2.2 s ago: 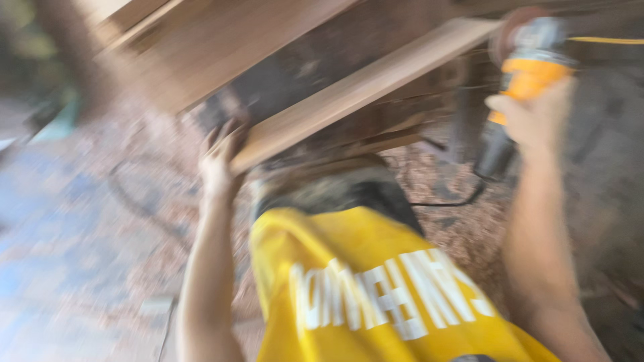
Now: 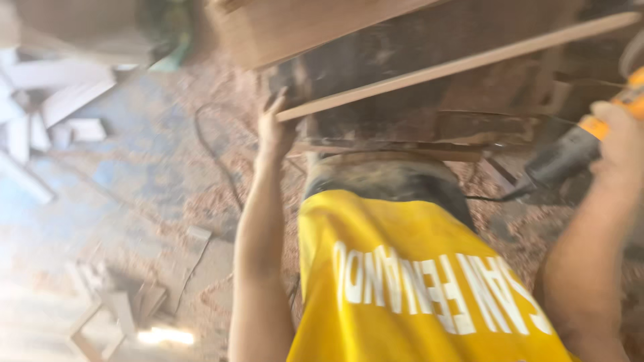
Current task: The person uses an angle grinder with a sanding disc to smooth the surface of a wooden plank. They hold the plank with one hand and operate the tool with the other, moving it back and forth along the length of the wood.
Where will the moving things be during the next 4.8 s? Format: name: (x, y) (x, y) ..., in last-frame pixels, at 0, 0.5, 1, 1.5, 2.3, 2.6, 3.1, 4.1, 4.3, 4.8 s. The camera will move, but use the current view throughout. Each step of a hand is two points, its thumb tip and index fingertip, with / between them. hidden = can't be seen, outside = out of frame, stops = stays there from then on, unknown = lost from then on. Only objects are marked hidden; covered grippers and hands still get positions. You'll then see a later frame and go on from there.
orange angle grinder: (614, 119) (518, 134) (500, 135) (486, 164) (489, 89) (511, 109) (529, 152) (480, 180) (473, 174) (462, 161)
plain wooden plank: (458, 66) (384, 114) outside outside outside stops
wooden plank with dark holes: hidden outside outside outside outside outside (412, 43) (385, 72) (384, 66) (351, 11)
left hand: (298, 111)/(294, 95) (275, 188)/(275, 167) (159, 111)/(165, 76) outside outside outside (297, 111)/(286, 63) (295, 112)/(302, 87) (306, 110)/(316, 84) (285, 83)/(288, 15)
right hand: (598, 110)/(613, 95) (493, 138)/(524, 119) (483, 129)/(507, 119) (467, 155)/(493, 152) (457, 88)/(489, 68) (487, 105)/(521, 91) (510, 146)/(531, 141) (466, 175)/(488, 168) (457, 171)/(484, 159) (443, 160)/(468, 144)

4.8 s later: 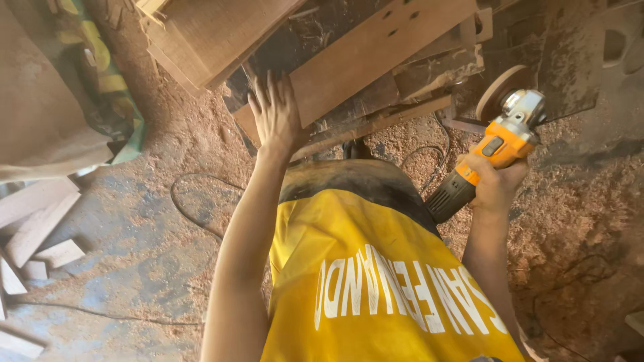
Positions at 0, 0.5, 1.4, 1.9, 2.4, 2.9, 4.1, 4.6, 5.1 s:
orange angle grinder: (491, 151) (430, 113) (472, 61) (411, 74) (400, 85) (474, 53) (374, 100) (458, 52) (435, 79)
wooden plank with dark holes: (352, 60) (351, 75) (379, 38) (370, 49) (371, 40) (389, 34) (405, 25) (403, 26) (405, 15)
left hand: (293, 128)/(280, 70) (314, 136)/(283, 91) (306, 119)/(291, 95) (305, 122)/(290, 98) (304, 122)/(291, 99) (301, 120)/(289, 98) (295, 108)/(284, 86) stops
right hand: (472, 155)/(491, 133) (412, 126)/(441, 98) (454, 72)/(494, 48) (397, 91)/(431, 60) (389, 101)/(423, 68) (453, 67)/(504, 47) (366, 123)/(395, 91) (438, 68)/(491, 44) (419, 94)/(466, 68)

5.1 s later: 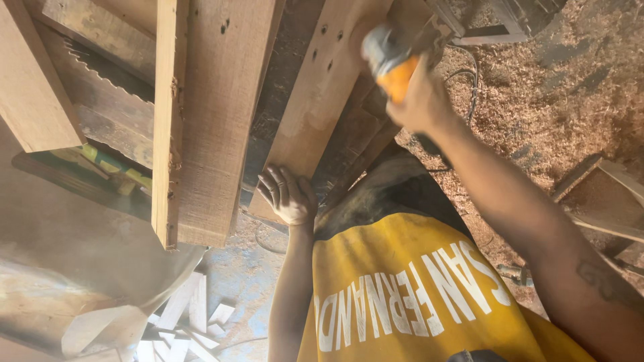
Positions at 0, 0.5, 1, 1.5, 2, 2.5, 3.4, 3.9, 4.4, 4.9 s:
orange angle grinder: (399, 80) (386, 120) (439, 29) (404, 43) (385, 37) (424, 16) (366, 52) (366, 71) (394, 27) (342, 114)
wooden plank with dark holes: (322, 88) (327, 84) (326, 86) (322, 89) (325, 90) (329, 84) (320, 85) (322, 90) (316, 89) (308, 93)
right hand: (392, 101)/(422, 54) (384, 138)/(402, 96) (421, 47)/outside (397, 65)/(423, 15) (376, 61)/(410, 8) (410, 41)/outside (374, 82)/(392, 27) (365, 97)/(390, 38) (387, 48)/outside (343, 135)/(354, 94)

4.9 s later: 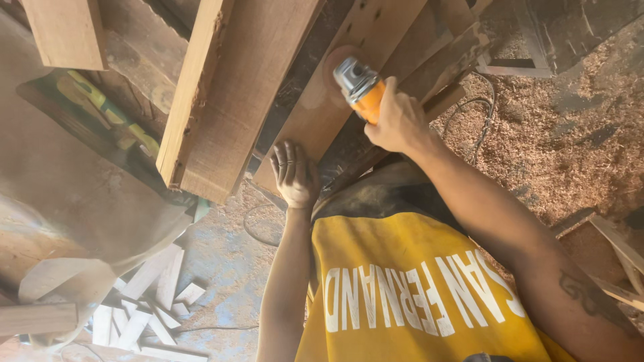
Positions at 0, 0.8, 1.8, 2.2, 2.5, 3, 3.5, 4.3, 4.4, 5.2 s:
orange angle grinder: (372, 103) (347, 125) (401, 91) (364, 135) (411, 59) (505, 36) (563, 71) (515, 47) (513, 50) (463, 57)
wooden plank with dark holes: (340, 75) (322, 86) (322, 90) (317, 88) (314, 88) (335, 64) (343, 72) (306, 171) (324, 158) (355, 77)
left hand: (308, 158)/(297, 144) (296, 177)/(291, 161) (295, 178)/(290, 161) (294, 176)/(288, 160) (295, 176)/(288, 160) (299, 154)/(293, 154) (374, 74)/(320, 27) (273, 181)/(279, 191) (285, 176)/(302, 180) (305, 124)/(270, 128)
right hand: (369, 124)/(389, 84) (353, 145)/(365, 98) (390, 113)/(423, 70) (366, 156)/(375, 121) (403, 81)/(441, 25) (483, 52)/(517, 10) (546, 79)/(553, 57) (508, 56)/(491, 41) (506, 62)/(496, 39) (443, 77)/(446, 45)

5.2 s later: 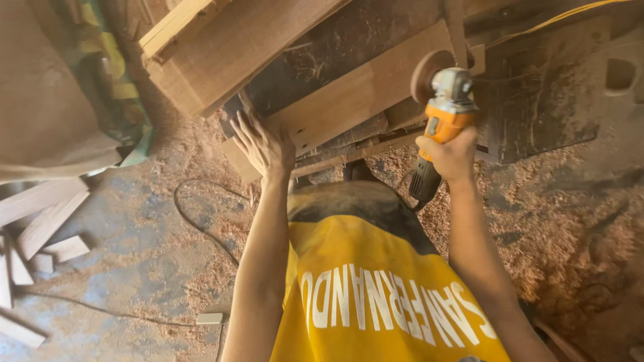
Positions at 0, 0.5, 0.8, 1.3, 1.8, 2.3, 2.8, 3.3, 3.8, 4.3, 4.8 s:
orange angle grinder: (443, 129) (424, 105) (454, 93) (378, 113) (409, 98) (440, 84) (368, 128) (455, 89) (369, 112) (394, 101) (319, 148)
wooden plank with dark holes: (347, 103) (332, 111) (335, 109) (336, 105) (338, 104) (340, 100) (349, 94) (352, 86) (353, 84) (341, 97) (344, 102)
left hand: (283, 122)/(247, 109) (278, 117)/(247, 103) (278, 120)/(250, 105) (278, 117)/(249, 104) (278, 118)/(248, 105) (278, 116)/(248, 103) (277, 121)/(261, 96) (271, 122)/(263, 102) (271, 120)/(263, 99) (273, 122)/(267, 102) (231, 132)/(203, 122)
right hand: (421, 138)/(433, 113) (412, 118)/(435, 90) (435, 104)/(466, 85) (368, 128)/(393, 102) (396, 117)/(423, 87) (420, 94)/(458, 68) (362, 147)/(383, 120) (435, 99)/(471, 84) (362, 135)/(390, 102) (380, 117)/(420, 88) (322, 169)/(336, 139)

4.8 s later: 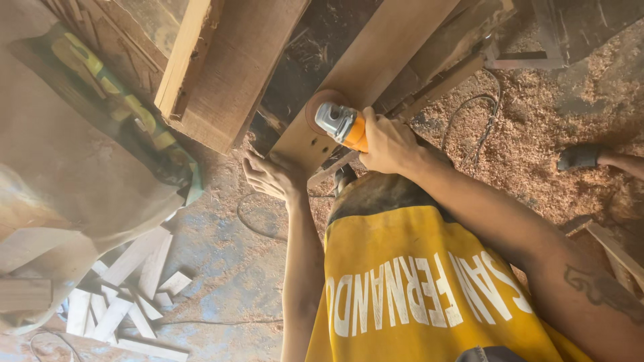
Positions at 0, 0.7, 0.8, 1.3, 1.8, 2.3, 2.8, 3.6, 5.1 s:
orange angle grinder: (356, 133) (445, 59) (409, 100) (455, 43) (419, 56) (455, 16) (403, 89) (467, 1) outside
wooden plank with dark holes: (362, 72) (345, 87) (345, 77) (346, 69) (347, 65) (348, 65) (347, 60) (346, 52) (349, 68)
left hand: (269, 150)/(242, 151) (265, 146)/(254, 149) (263, 142)/(256, 145) (265, 145)/(262, 152) (264, 144)/(258, 151) (265, 148)/(257, 153) (262, 145)/(256, 148) (261, 147)/(252, 149) (265, 153)/(262, 156)
right hand: (367, 152)/(370, 117) (431, 82)/(476, 29) (403, 121)/(427, 75) (446, 68)/(479, 21) (412, 81)/(443, 33) (441, 43)/outside (402, 110)/(423, 66) (452, 17)/outside (426, 26)/outside

